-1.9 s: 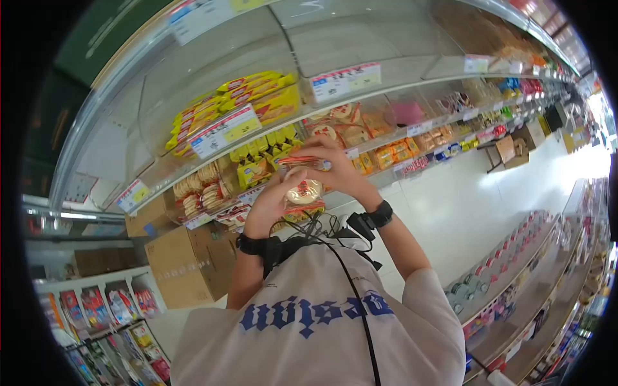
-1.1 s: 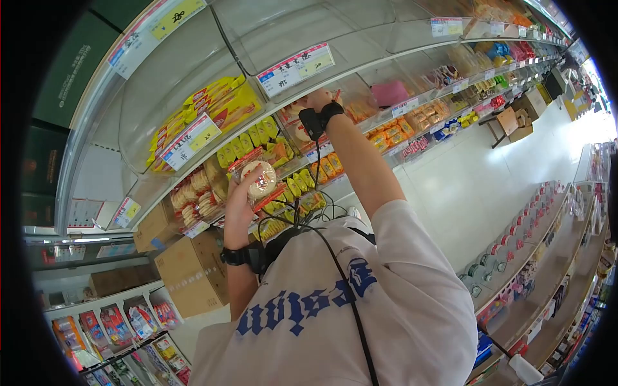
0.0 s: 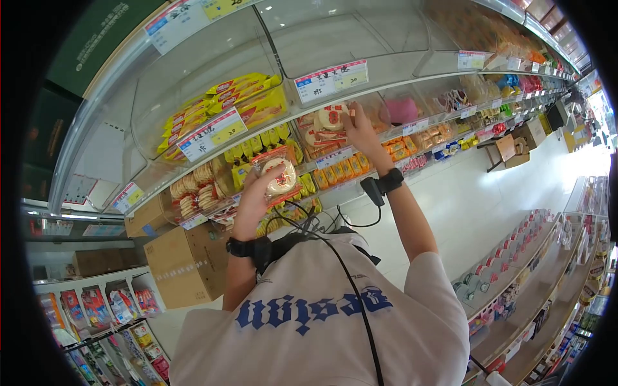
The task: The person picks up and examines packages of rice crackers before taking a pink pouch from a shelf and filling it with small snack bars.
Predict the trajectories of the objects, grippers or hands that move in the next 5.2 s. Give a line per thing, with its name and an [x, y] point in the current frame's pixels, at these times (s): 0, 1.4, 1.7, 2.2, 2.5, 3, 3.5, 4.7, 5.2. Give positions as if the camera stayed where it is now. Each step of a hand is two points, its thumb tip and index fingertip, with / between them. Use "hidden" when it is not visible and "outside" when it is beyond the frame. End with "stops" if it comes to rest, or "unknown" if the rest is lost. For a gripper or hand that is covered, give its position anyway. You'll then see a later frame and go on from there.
stack of rice cracker packs: [278, 177] [268, 173] [266, 167] [256, 172] [241, 174] [207, 197] [210, 203] hidden hidden
round rice cracker pack: [332, 117] [288, 152] [269, 162] [258, 169] [243, 172] [210, 198] [212, 204] hidden hidden
left hand: [282, 167]/[284, 159] [266, 157]/[273, 149] [253, 160]/[261, 149] [254, 171]/[251, 152] [233, 176]/[230, 161] [207, 193]/[197, 185] [195, 201]/[203, 187] [195, 164]/[197, 159] [191, 168]/[189, 163]
right hand: [342, 115]/[346, 106] [297, 152]/[294, 139] [279, 160]/[273, 140] [267, 167]/[256, 147] [247, 181]/[251, 148] [214, 208]/[214, 172] [207, 209]/[216, 185] [203, 156]/[211, 147] unknown

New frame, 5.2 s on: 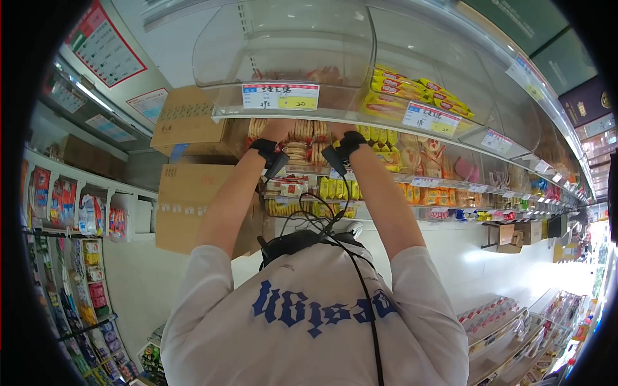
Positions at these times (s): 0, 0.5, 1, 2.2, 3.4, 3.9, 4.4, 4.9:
left hand: [296, 116]/[294, 111] [287, 123]/[286, 117] [275, 114]/[273, 108] [280, 115]/[275, 109] [258, 114]/[251, 109] [297, 119]/[295, 110] [342, 118]/[331, 113] [370, 162]/[362, 150]

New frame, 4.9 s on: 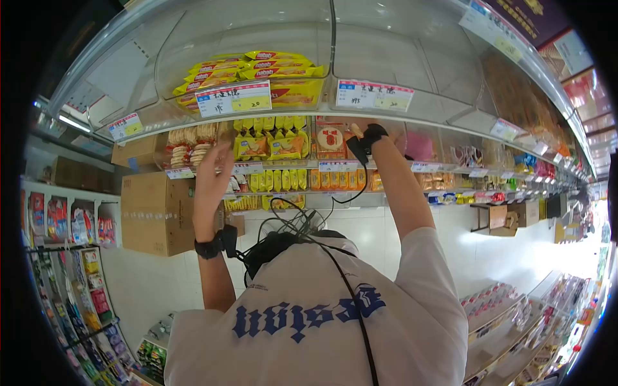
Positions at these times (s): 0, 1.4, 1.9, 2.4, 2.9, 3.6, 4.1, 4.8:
stack of rice cracker packs: hidden [300, 167] [266, 177] [250, 165] [268, 157] [254, 151] [244, 159] [242, 160]
round rice cracker pack: hidden hidden [361, 124] [342, 139] [289, 150] [253, 152] [242, 159] [241, 160]
left hand: [231, 156]/[228, 145] [296, 169]/[295, 146] [268, 179]/[270, 162] [239, 148]/[258, 146] [247, 135]/[275, 132] [245, 147]/[262, 136] [238, 152]/[252, 136] [235, 156]/[244, 145]
right hand: [334, 113]/[336, 104] [302, 181]/[309, 147] [346, 137]/[354, 131] [340, 138]/[350, 125] [292, 160]/[306, 142] [333, 124]/[332, 122] [327, 134]/[338, 118] [341, 126]/[350, 110]

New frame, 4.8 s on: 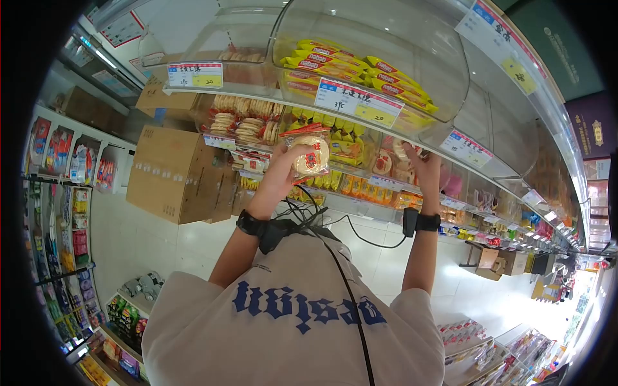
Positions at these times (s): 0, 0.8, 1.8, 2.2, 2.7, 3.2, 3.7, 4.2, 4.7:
stack of rice cracker packs: [309, 153] [348, 167] [337, 169] [325, 158] [337, 165] [329, 159] [346, 172] [353, 164] [347, 168]
round rice cracker pack: hidden hidden hidden hidden hidden [397, 150] [363, 163] [356, 161] [347, 168]
left hand: [305, 148]/[312, 139] [345, 142]/[357, 149] [330, 144]/[353, 147] [318, 136]/[342, 141] [334, 150]/[345, 148] [326, 146]/[335, 141] [347, 150]/[350, 144] [350, 154]/[350, 140] [355, 156]/[350, 142]
right hand: [405, 149]/[416, 137] [361, 172]/[373, 153] [372, 154]/[370, 148] [422, 150]/[426, 143] [396, 158]/[408, 145] [405, 157]/[414, 139] [377, 169]/[384, 146] [371, 165]/[381, 142] [364, 166]/[372, 143]

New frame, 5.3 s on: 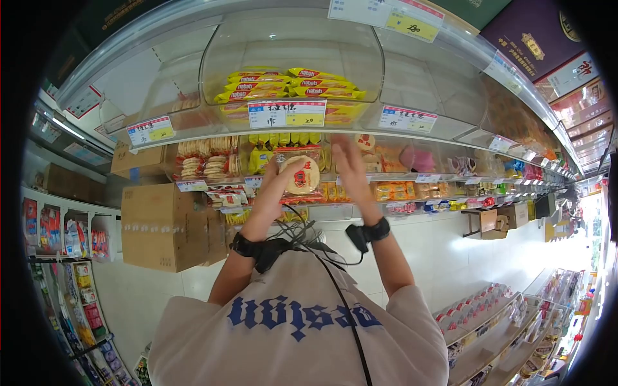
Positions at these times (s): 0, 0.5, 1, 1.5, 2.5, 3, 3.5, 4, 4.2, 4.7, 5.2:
stack of rice cracker packs: [300, 176] [290, 178] [279, 176] [287, 172] [302, 171] [301, 166] [283, 165] [283, 166] [281, 165] [291, 164] [262, 166]
round rice cracker pack: [300, 176] [290, 178] [279, 176] [287, 172] hidden hidden hidden hidden hidden hidden hidden
round rice cracker pack: hidden hidden hidden hidden hidden hidden hidden [372, 152] [359, 149] [346, 165] [321, 156]
left hand: [299, 161]/[295, 153] [289, 164]/[288, 156] [276, 162]/[278, 155] [283, 160]/[285, 153] [295, 162]/[281, 154] [298, 165]/[288, 151] [281, 162]/[281, 153] [280, 164]/[280, 153] [278, 162]/[278, 154] [287, 159]/[286, 148] [258, 163]/[256, 150]
right hand: [336, 150]/[336, 138] [361, 143]/[368, 133] [360, 134]/[365, 127] [343, 159]/[354, 155] [317, 176]/[324, 155] [305, 177]/[311, 150] [365, 145]/[367, 137] [373, 155]/[372, 146] [372, 152]/[366, 144] [358, 163]/[357, 146] [325, 170]/[333, 151]

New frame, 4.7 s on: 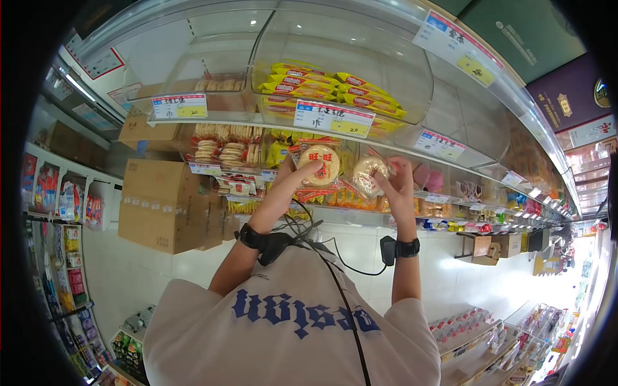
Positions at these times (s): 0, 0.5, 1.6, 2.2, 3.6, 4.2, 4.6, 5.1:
stack of rice cracker packs: [319, 166] [290, 163] [272, 184] [311, 204] [225, 169] [199, 137] [199, 132] [201, 131]
round rice cracker pack: [371, 176] [349, 164] [277, 188] [312, 208] [227, 169] [200, 135] [199, 130] hidden
left hand: [317, 161]/[314, 149] [289, 160]/[285, 145] [259, 178]/[261, 164] [275, 178]/[308, 172] [203, 162]/[217, 155] [181, 126]/[201, 131] [180, 125]/[187, 119] [194, 123]/[191, 112]
right hand: [382, 176]/[384, 159] [352, 178]/[361, 160] [275, 171]/[291, 159] [315, 209]/[326, 175] [214, 167]/[238, 142] [186, 136]/[210, 119] [192, 135]/[215, 111] [199, 133]/[216, 112]

